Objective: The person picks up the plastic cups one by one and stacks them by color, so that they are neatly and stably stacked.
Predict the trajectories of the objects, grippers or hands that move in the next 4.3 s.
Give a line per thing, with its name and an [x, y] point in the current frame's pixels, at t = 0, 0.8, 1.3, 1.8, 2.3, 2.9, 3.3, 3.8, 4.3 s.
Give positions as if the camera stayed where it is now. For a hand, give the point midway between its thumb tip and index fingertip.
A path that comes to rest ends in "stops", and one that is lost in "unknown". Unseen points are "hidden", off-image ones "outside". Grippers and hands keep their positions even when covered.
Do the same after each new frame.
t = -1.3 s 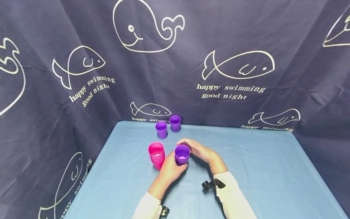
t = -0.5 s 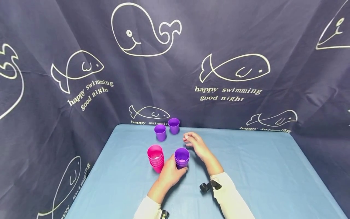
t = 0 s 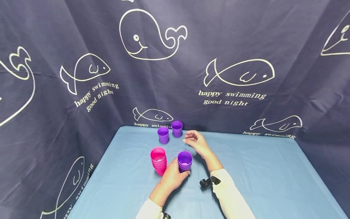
purple plastic cup: [177, 128] [177, 128] [177, 128] [180, 129] [184, 134] [189, 135] [191, 135] [191, 136] [190, 140]
right hand: [188, 137] [184, 130] [182, 128] [183, 129] [187, 132] [192, 135] [193, 135] [193, 138] [192, 141]

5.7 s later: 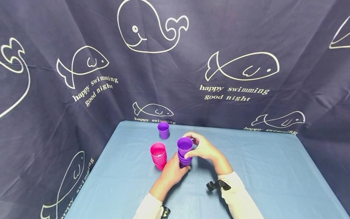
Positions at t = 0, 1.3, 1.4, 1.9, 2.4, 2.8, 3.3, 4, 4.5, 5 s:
purple plastic cup: [185, 147] [184, 153] stops
right hand: [187, 147] [186, 154] [186, 155] [186, 156] [187, 156] [186, 155] [185, 149] [184, 130] [177, 130] [173, 128]

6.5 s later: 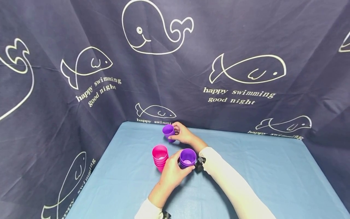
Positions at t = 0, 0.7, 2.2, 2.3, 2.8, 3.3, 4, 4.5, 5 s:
purple plastic cup: [169, 133] [178, 133] [192, 133] [192, 133] [192, 134] [189, 141] [187, 146] [187, 149] [188, 151]
right hand: [173, 133] [180, 133] [193, 133] [194, 133] [194, 134] [191, 140] [188, 146] [188, 151] [189, 155]

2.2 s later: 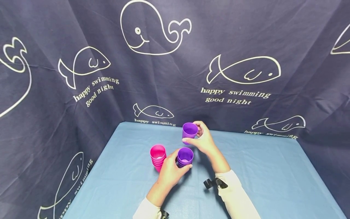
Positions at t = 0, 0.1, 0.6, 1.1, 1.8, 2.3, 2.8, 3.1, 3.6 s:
purple plastic cup: [190, 133] [190, 133] [190, 133] [187, 140] [185, 145] [185, 148] [186, 151] [185, 153] [185, 154]
right hand: [191, 133] [191, 133] [192, 134] [188, 140] [186, 145] [186, 150] [187, 154] [186, 156] [186, 157]

